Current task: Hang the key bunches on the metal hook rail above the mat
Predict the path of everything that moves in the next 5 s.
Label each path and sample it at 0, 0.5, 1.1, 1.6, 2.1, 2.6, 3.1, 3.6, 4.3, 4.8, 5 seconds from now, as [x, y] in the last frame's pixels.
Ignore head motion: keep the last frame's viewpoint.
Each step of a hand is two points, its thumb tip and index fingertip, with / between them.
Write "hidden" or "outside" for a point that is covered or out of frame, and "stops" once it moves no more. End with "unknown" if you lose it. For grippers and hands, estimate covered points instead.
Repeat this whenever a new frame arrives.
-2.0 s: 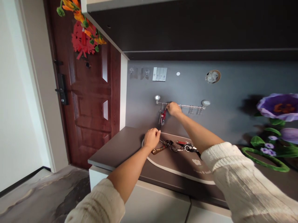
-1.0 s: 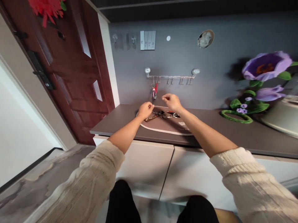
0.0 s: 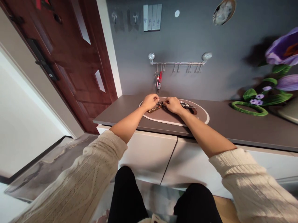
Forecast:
key bunch with brass-brown fob: [156, 108] [158, 106] [158, 105] [160, 104] [166, 101] [171, 85] [169, 81] [167, 82] [165, 84] stops
left hand: [158, 100]/[159, 100] [160, 99]/[162, 98] [159, 95]/[160, 98] [161, 95]/[161, 97] [159, 94]/[158, 98] [159, 95]/[157, 101] [158, 94]/[157, 100] [158, 95]/[158, 100] [158, 95]/[157, 100] [158, 96]/[158, 100] [160, 99]/[159, 101]
right hand: [164, 103]/[164, 104] [165, 97]/[163, 99] [163, 97]/[163, 98] [164, 95]/[164, 97] [168, 89]/[168, 91] [172, 74]/[172, 77] [169, 70]/[167, 73] [167, 70]/[165, 72] [168, 77]/[165, 78] [173, 83]/[171, 84] [171, 93]/[170, 93]

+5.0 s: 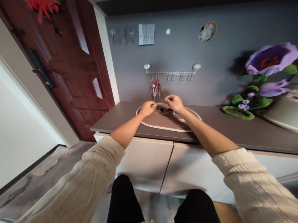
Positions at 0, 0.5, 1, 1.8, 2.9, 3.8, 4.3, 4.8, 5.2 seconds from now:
small silver key on ring: [159, 111] [161, 112] [161, 112] [160, 107] [164, 92] [162, 85] [162, 86] [162, 87] [160, 85]
left hand: [156, 105]/[155, 107] [160, 109]/[157, 111] [159, 109]/[159, 110] [159, 103]/[159, 105] [157, 103]/[157, 107] [156, 102]/[156, 107] unknown
right hand: [166, 100]/[165, 100] [164, 110]/[161, 111] [163, 111]/[161, 109] [161, 105]/[161, 106] [167, 89]/[166, 91] [163, 79]/[162, 80] [163, 80]/[162, 81] [164, 82]/[163, 83] [165, 96]/[163, 97]

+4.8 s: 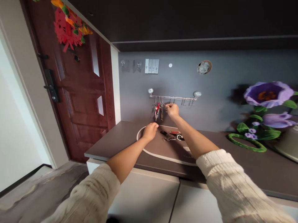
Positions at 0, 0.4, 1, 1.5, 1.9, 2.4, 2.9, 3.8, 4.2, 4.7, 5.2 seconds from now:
small key bunch with black fob: [164, 133] [164, 133] [162, 133] [162, 133] [162, 131] [162, 129] [161, 131] [161, 133] [165, 132] [174, 122] [174, 109]
left hand: [157, 125]/[158, 130] [158, 127]/[159, 129] [157, 130]/[159, 131] [158, 130]/[159, 131] [159, 131]/[160, 130] [159, 130]/[160, 131] [158, 128]/[159, 130] [159, 129]/[160, 130] [161, 129]/[161, 130] [162, 124]/[163, 125] [165, 126]/[166, 128]
right hand: [166, 105]/[164, 106] [167, 120]/[165, 120] [164, 134]/[165, 133] [166, 133]/[166, 134] [165, 131]/[165, 131] [165, 128]/[163, 129] [164, 130]/[163, 131] [162, 129]/[162, 130] [168, 126]/[167, 129] [176, 119]/[176, 120] [177, 106]/[174, 107]

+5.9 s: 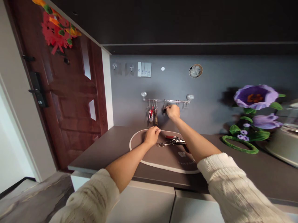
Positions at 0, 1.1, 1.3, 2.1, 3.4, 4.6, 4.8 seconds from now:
bunch of silver keys: [162, 144] [162, 144] [162, 144] [162, 143] [162, 140] [171, 112] [169, 111]
left hand: [159, 130]/[160, 132] [160, 134]/[161, 136] [159, 137]/[160, 138] [157, 145]/[160, 144] [164, 136]/[162, 135] stops
right hand: [167, 108]/[166, 109] [169, 118]/[167, 119] [168, 127]/[166, 128] [166, 140]/[163, 140] [163, 137]/[164, 138] [171, 108]/[172, 110] [169, 105]/[169, 108]

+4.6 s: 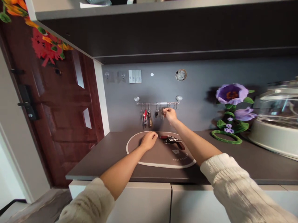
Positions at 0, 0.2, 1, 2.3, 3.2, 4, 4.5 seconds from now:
left hand: [157, 135]/[158, 138] [157, 135]/[158, 138] [156, 134]/[158, 137] [157, 138]/[158, 139] [162, 140]/[164, 142] [163, 138]/[165, 138] [162, 138]/[166, 137]
right hand: [163, 109]/[163, 111] [161, 107]/[161, 109] [161, 109]/[162, 112] [170, 116]/[169, 116] [172, 130]/[172, 129] [171, 136]/[169, 136] [172, 139]/[169, 139]

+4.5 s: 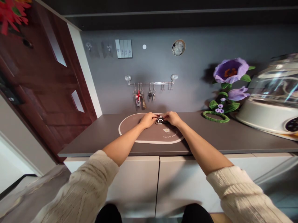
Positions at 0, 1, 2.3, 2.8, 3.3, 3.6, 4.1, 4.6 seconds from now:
key bunch with large ring and brown strap: [162, 121] [162, 123] [167, 127] stops
left hand: [156, 118]/[159, 118] [156, 119]/[159, 117] [156, 119]/[160, 116] [156, 120]/[160, 115] [155, 118]/[158, 115] [154, 118]/[158, 116] [157, 114]/[158, 113] [156, 106]/[158, 107]
right hand: [165, 120]/[163, 119] [163, 122]/[162, 120] [167, 118]/[166, 119] [164, 120]/[165, 122] [165, 120]/[167, 124] [166, 117]/[167, 122] [167, 109]/[166, 111] [163, 106]/[161, 107]

